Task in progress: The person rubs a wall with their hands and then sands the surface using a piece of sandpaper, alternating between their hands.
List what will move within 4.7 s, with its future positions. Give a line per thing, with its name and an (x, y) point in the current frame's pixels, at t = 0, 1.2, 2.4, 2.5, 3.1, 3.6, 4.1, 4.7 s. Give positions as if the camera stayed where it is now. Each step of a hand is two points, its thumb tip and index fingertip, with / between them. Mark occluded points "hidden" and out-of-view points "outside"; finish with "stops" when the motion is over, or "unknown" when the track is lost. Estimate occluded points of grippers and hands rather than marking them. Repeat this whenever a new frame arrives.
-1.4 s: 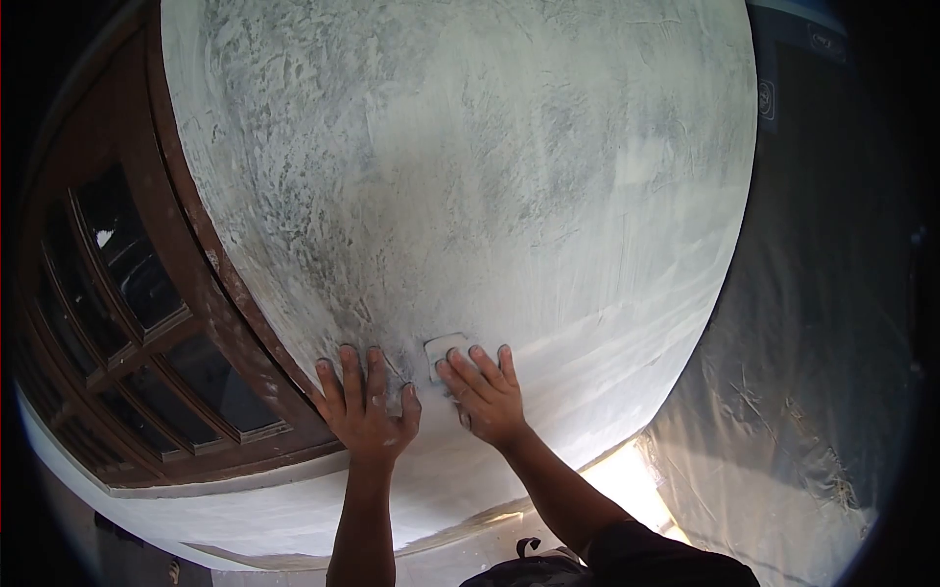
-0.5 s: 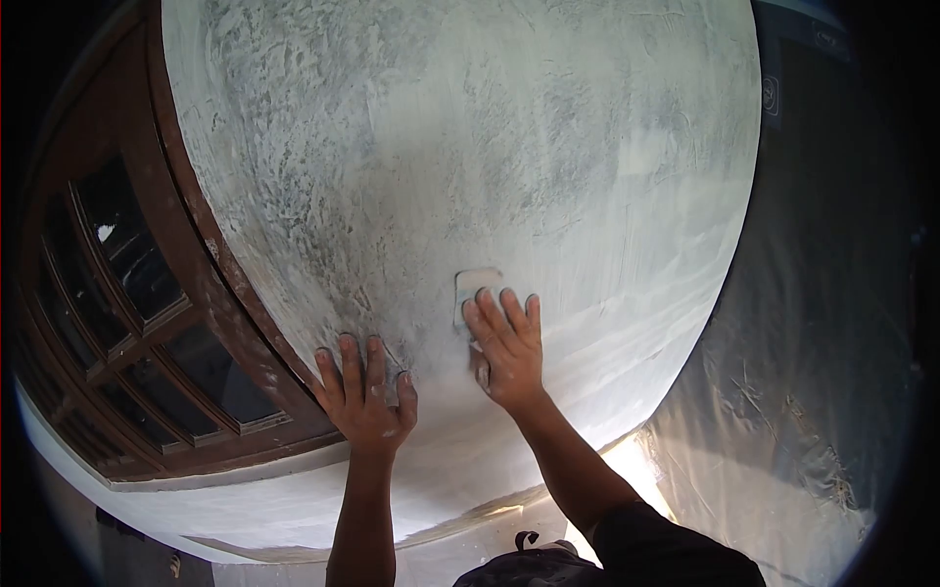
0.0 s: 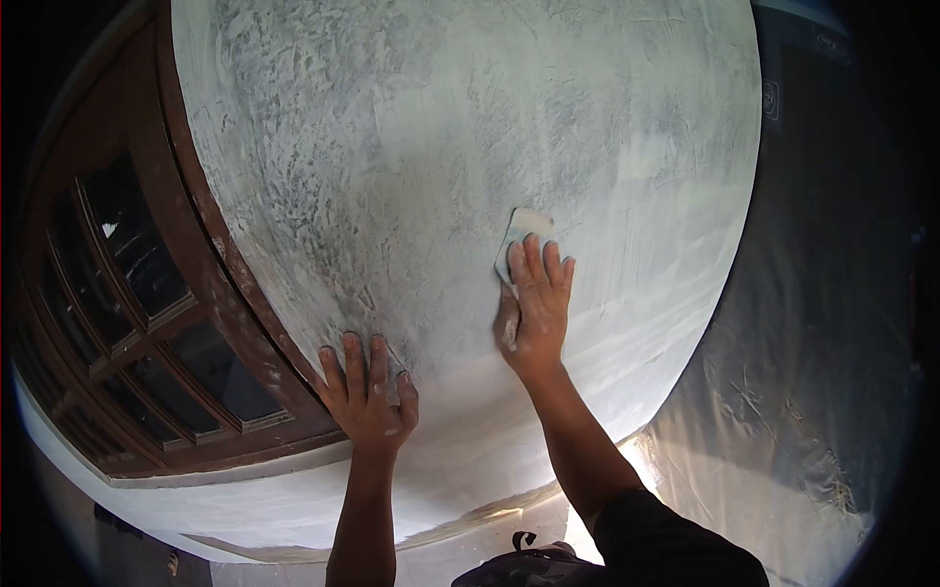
small pale piece of sandpaper: (523, 245) (427, 374) (482, 316) (432, 385) (517, 259) (533, 233) (531, 236) (435, 369)
right hand: (501, 303)/(499, 263) (452, 381)/(432, 360) (479, 351)/(472, 319) (446, 397)/(426, 379) (499, 312)/(495, 275) (509, 294)/(505, 253) (503, 299)/(502, 258) (452, 385)/(435, 364)

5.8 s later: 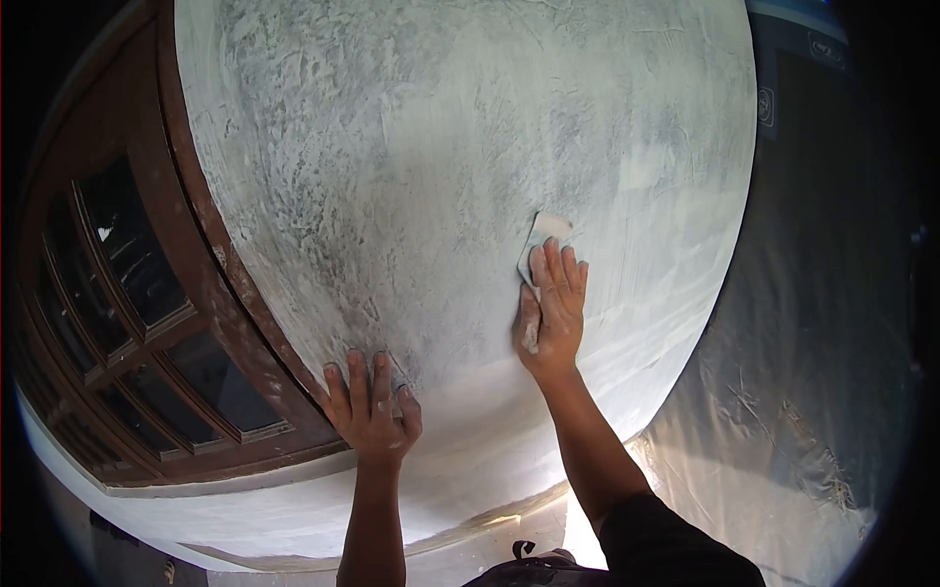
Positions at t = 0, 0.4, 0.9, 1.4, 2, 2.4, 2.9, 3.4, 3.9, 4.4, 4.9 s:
small pale piece of sandpaper: (543, 249) (499, 304) (548, 248) (529, 258) (433, 386) (437, 366) (423, 388) (441, 365) (466, 322) (519, 277) (543, 249)
right hand: (516, 305)/(517, 267) (491, 345)/(481, 315) (511, 308)/(516, 267) (501, 315)/(504, 274) (452, 399)/(431, 380) (458, 384)/(441, 359) (444, 403)/(419, 386) (466, 383)/(445, 363) (477, 356)/(463, 329) (497, 332)/(492, 297) (506, 315)/(504, 276)

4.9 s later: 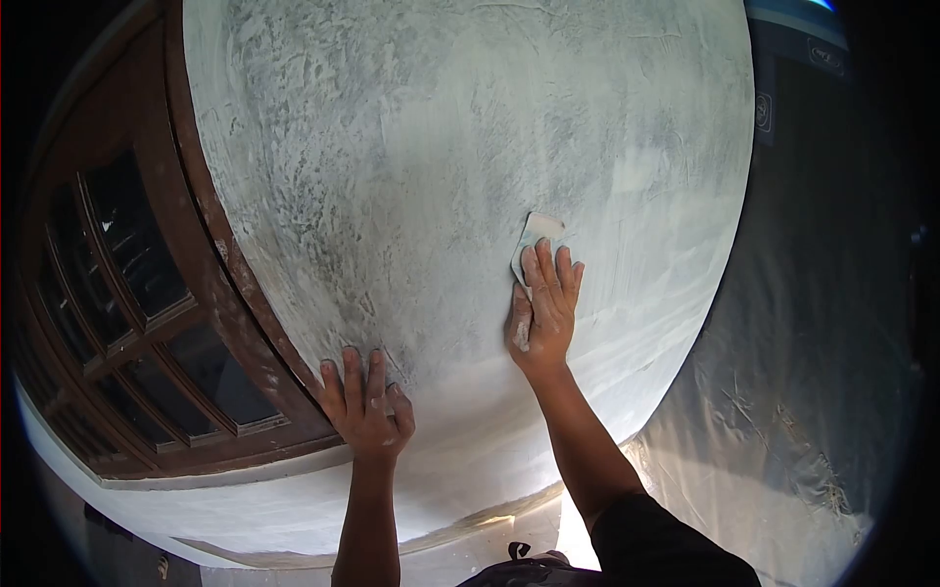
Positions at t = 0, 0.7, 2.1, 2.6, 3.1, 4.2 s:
small pale piece of sandpaper: (536, 249) (428, 378) (444, 334) (470, 299) (544, 262) (462, 348)
left hand: (390, 388)/(374, 355) (390, 391)/(373, 358) (388, 390)/(376, 357) (386, 393)/(377, 359) (388, 393)/(377, 360) (468, 361)/(457, 329)
right hand: (500, 314)/(498, 275) (458, 386)/(437, 366) (467, 361)/(445, 340) (473, 342)/(460, 315) (518, 309)/(518, 274) (554, 327)/(546, 304)

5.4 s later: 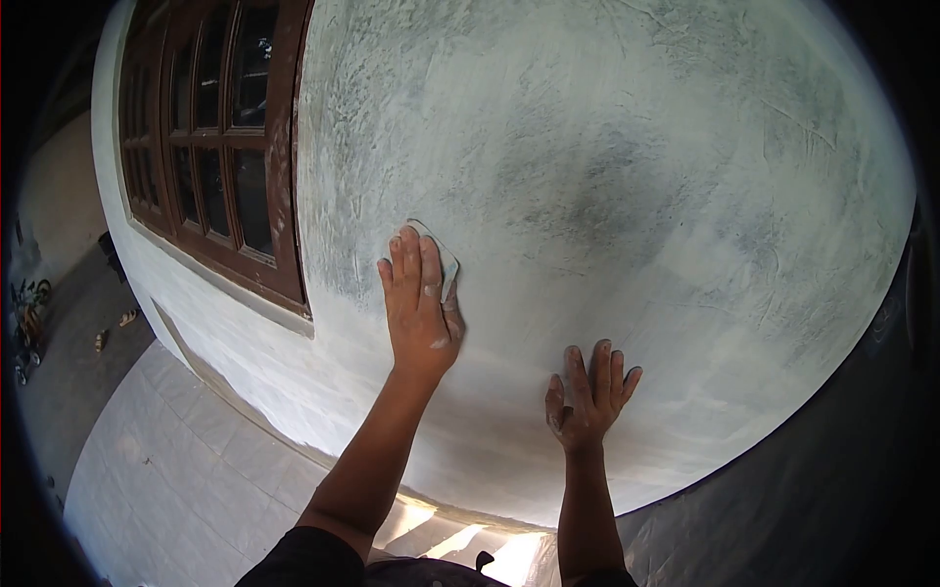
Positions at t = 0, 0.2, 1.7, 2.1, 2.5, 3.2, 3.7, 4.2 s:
small pale piece of sandpaper: (430, 261) (504, 379) (492, 348) (486, 345) (451, 305) (482, 331) (475, 262) (491, 237)
left hand: (456, 303)/(443, 256) (498, 388)/(509, 358) (473, 357)/(489, 320) (478, 355)/(481, 317) (463, 329)/(455, 285) (469, 343)/(488, 303) (478, 301)/(483, 250) (485, 287)/(496, 231)

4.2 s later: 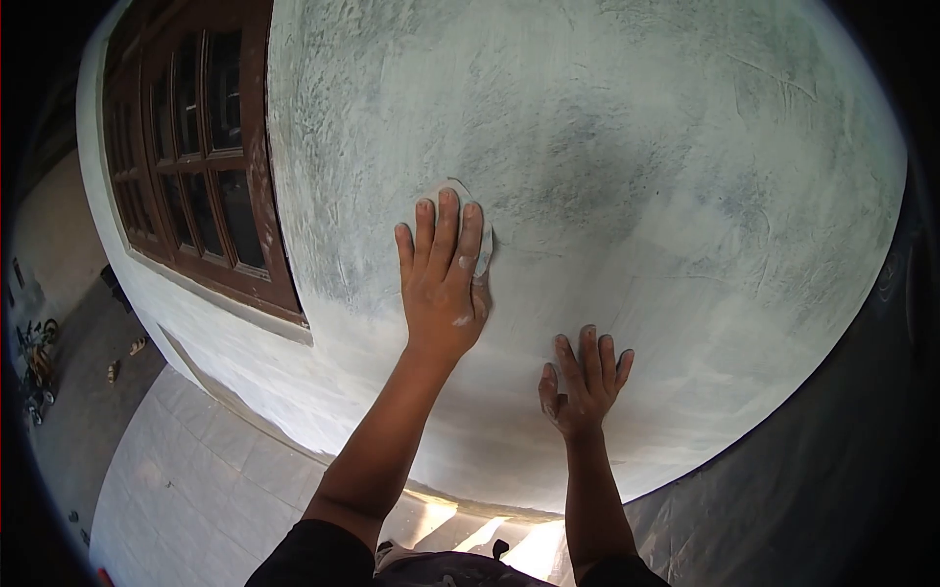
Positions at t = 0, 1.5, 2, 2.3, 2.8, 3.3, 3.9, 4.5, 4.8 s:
small pale piece of sandpaper: (466, 227) hidden (464, 247) (452, 318) (458, 317) (456, 290) (455, 284) (447, 348) (443, 242)

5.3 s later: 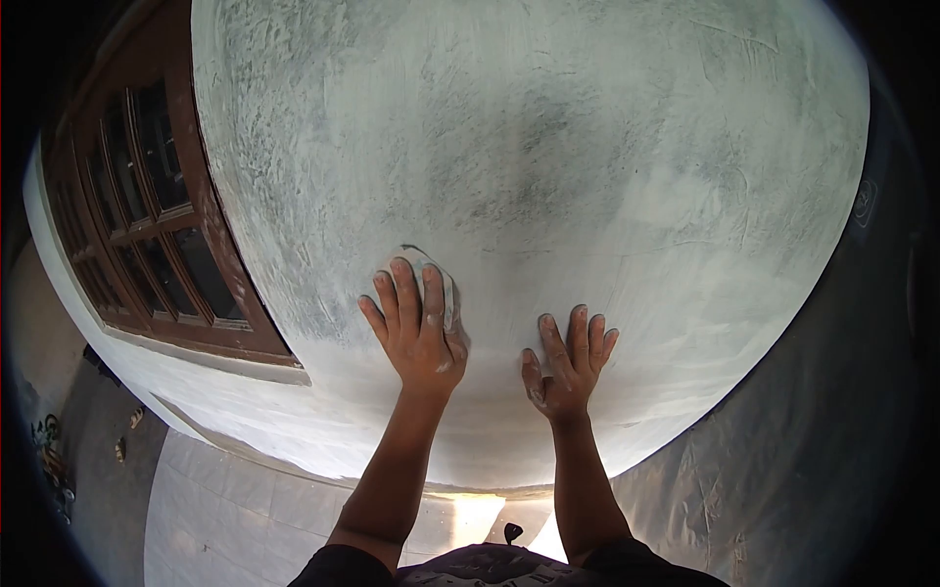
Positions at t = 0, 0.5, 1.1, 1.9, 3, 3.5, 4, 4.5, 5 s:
small pale piece of sandpaper: (427, 286) (428, 341) (430, 389) (450, 381) (466, 342) (480, 308) (483, 305) (474, 306) (487, 333)

